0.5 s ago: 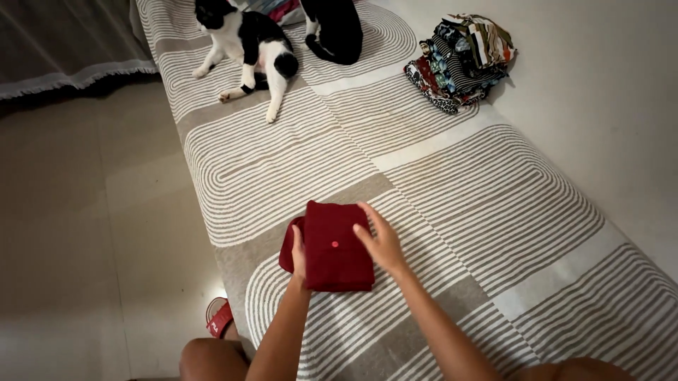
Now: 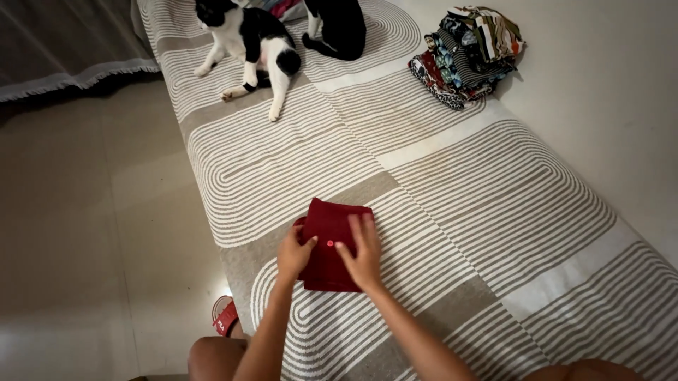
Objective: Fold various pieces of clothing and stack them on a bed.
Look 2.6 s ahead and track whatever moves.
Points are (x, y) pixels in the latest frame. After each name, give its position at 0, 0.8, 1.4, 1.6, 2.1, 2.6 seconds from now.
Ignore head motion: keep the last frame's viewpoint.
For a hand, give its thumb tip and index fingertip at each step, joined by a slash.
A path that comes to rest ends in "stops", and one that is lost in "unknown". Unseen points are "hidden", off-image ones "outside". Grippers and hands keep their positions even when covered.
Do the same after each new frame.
dark red folded shirt: (335, 244) (354, 226) (349, 264) (373, 269) (426, 233) (515, 37)
left hand: (315, 238)/(303, 229) (291, 232)/(333, 225) (333, 269)/(341, 264) (351, 271)/(360, 265) (393, 217)/(404, 219) (430, 229)/(433, 217)
right hand: (335, 244)/(354, 215) (350, 273)/(336, 241) (384, 271)/(400, 244) (421, 269)/(401, 265) (454, 247)/(446, 234) (532, 54)/(529, 49)

